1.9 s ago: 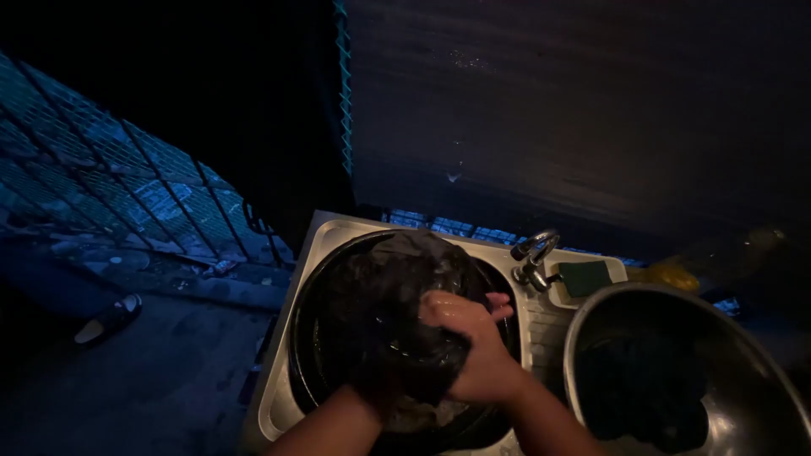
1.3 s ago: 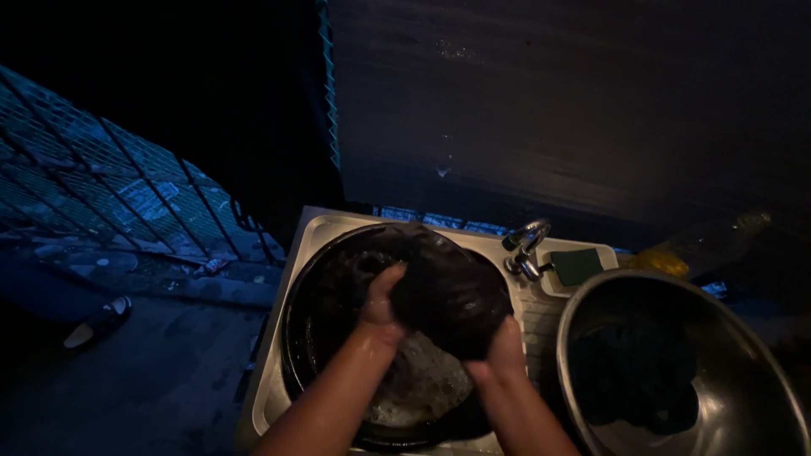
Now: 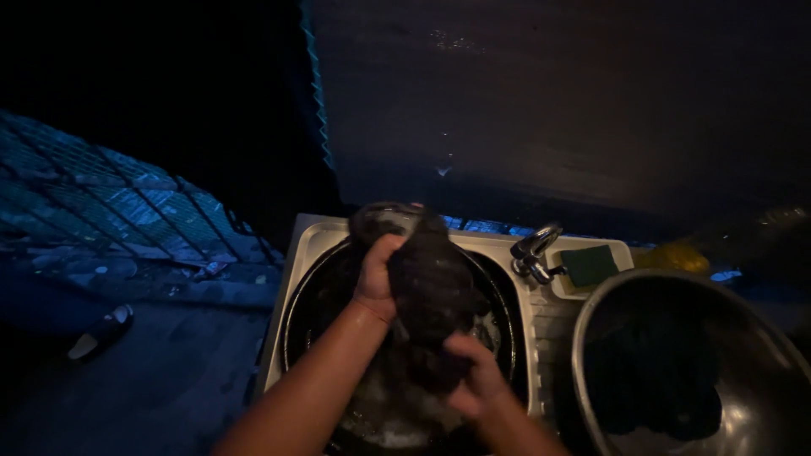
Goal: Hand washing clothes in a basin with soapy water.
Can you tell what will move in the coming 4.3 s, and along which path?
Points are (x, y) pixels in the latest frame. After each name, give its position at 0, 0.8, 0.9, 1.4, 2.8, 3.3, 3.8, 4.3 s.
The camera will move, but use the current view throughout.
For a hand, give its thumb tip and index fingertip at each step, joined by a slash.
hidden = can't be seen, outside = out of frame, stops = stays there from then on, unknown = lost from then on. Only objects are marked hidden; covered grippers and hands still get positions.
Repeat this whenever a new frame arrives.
dark wet garment: (424, 289) (402, 309) (408, 311) (420, 316) (384, 379) (495, 363) (734, 429) (720, 414)
left hand: (401, 240)/(432, 231) (396, 363)/(407, 322) (392, 353)/(404, 314) (405, 294)/(430, 274) (436, 314)/(449, 321) (553, 297)/(563, 306) (706, 318)/(707, 348) (450, 300)/(454, 305)
right hand: (444, 348)/(409, 326) (434, 274)/(416, 288) (432, 276)/(414, 291) (440, 306)/(419, 320) (419, 271)/(420, 270) (540, 221)/(541, 234) (726, 380)/(725, 384) (459, 348)/(462, 324)

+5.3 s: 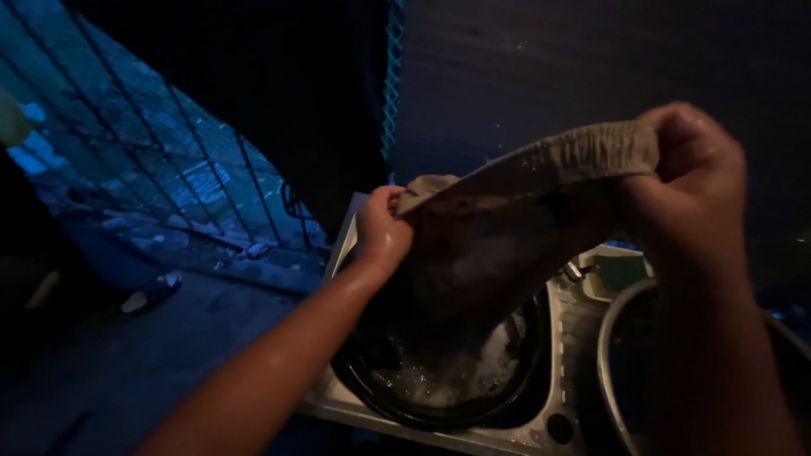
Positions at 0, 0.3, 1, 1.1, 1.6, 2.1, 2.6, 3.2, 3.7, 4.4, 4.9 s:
beige elastic-waist shorts: (501, 234) (479, 258) (478, 288) (466, 296) (454, 298) (504, 229) (438, 281) (449, 281) (425, 290) stops
left hand: (410, 210)/(404, 189) (405, 207)/(417, 210) (443, 260)/(461, 265) (441, 265)/(454, 272) (446, 280)/(423, 278) (433, 208)/(443, 197) (423, 279)/(383, 256) (383, 253)/(408, 253) (417, 292)/(438, 298) (425, 339)/(417, 296) (366, 278)/(387, 276)
right hand: (613, 164)/(623, 144) (583, 223)/(582, 214) (599, 245)/(568, 256) (569, 284)/(552, 295) (502, 362)/(531, 345) (600, 227)/(581, 207) (447, 335)/(490, 305) (546, 267)/(522, 270) (415, 286)/(428, 302) (452, 340)/(471, 319) (517, 280)/(497, 281)

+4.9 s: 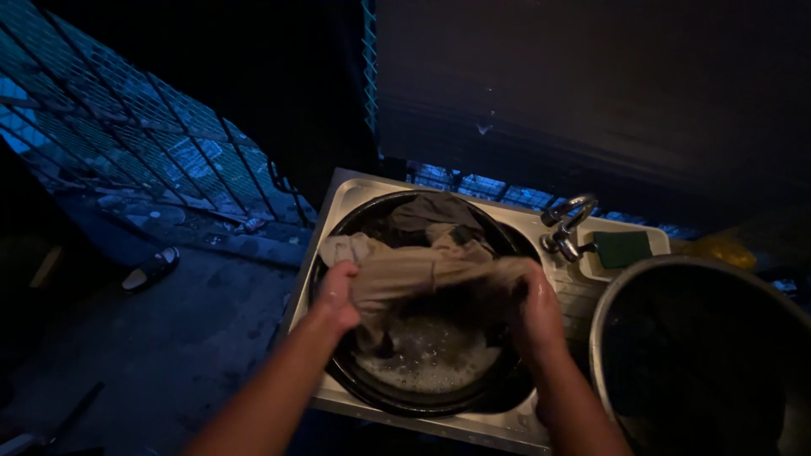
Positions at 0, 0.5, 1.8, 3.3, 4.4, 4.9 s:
beige elastic-waist shorts: (424, 281) (421, 288) (446, 362) (465, 331) (462, 319) (414, 317)
left hand: (363, 263)/(386, 259) (428, 255)/(451, 264) (434, 288)/(454, 299) (435, 278)/(442, 285) (386, 252)/(408, 263) (382, 248)/(394, 269)
right hand: (526, 268)/(504, 268) (437, 271)/(443, 273) (430, 284)/(436, 291) (396, 292)/(405, 301) (418, 281)/(421, 264) (443, 265)/(452, 260)

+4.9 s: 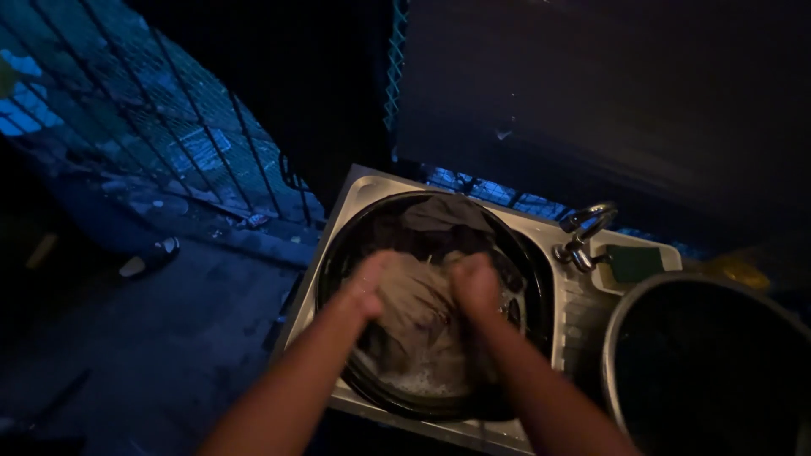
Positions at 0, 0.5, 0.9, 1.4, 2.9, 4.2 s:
beige elastic-waist shorts: (421, 314) (435, 319) (482, 321) (410, 313) (428, 334) (441, 324)
left hand: (394, 243)/(404, 265) (412, 304)/(414, 299) (446, 271)/(451, 288) (415, 248)/(409, 269) (425, 242)/(440, 259) (448, 285)/(442, 284)
right hand: (453, 265)/(461, 261) (475, 313)/(478, 300) (434, 272)/(442, 292) (439, 262)/(445, 273) (433, 260)/(432, 269) (500, 262)/(486, 286)

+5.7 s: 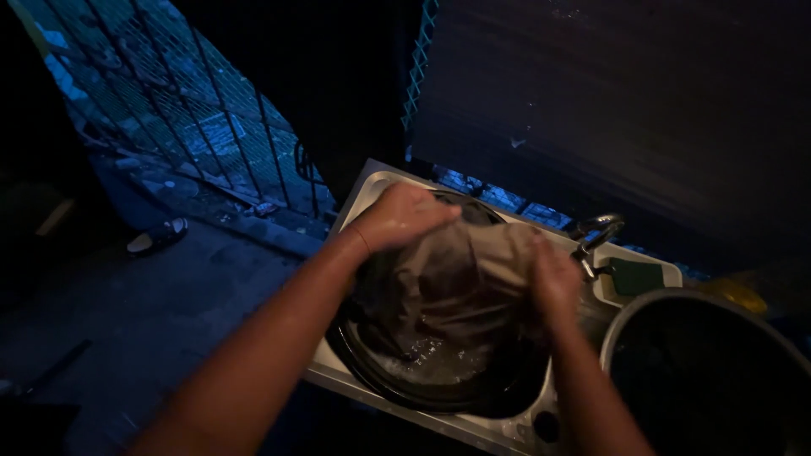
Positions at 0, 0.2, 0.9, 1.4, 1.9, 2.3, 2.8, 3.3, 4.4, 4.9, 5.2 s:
beige elastic-waist shorts: (463, 281) (499, 233) (441, 307) (425, 320) (445, 324) (435, 324) (464, 278) (404, 328) (437, 334) (454, 325) (419, 319)
left hand: (455, 211)/(441, 224) (465, 172)/(448, 191) (421, 325)/(423, 319) (423, 320)/(436, 308) (424, 343)/(427, 305) (440, 280)/(438, 278) (419, 217)/(460, 232) (437, 293)/(461, 300) (420, 332)/(428, 311) (419, 274)/(448, 292) (462, 301)/(482, 318)
right hand: (538, 241)/(532, 263) (601, 198)/(587, 198) (453, 344)/(452, 320) (463, 311)/(454, 293) (513, 250)/(504, 260) (489, 364)/(485, 316) (527, 272)/(503, 257) (460, 263)/(462, 266) (467, 346)/(485, 314) (503, 301)/(485, 287) (445, 293)/(458, 283)

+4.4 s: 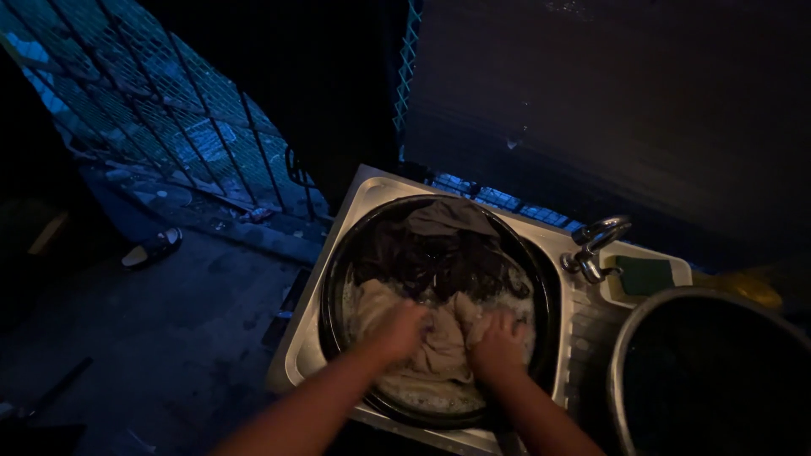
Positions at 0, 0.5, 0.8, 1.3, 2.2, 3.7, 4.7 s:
beige elastic-waist shorts: (437, 336) (453, 327) (418, 321) (424, 327) (439, 339) (447, 337) (430, 320)
left hand: (419, 333)/(427, 312) (417, 276)/(447, 293) (461, 302)/(482, 318) (442, 285)/(457, 296) (449, 291)/(466, 300) (433, 259)/(465, 284) (446, 291)/(468, 305)
right hand: (467, 347)/(485, 313) (501, 302)/(483, 288) (443, 295)/(457, 285) (450, 286)/(464, 292) (464, 284)/(479, 275) (464, 292)/(482, 296) (454, 282)/(459, 285)

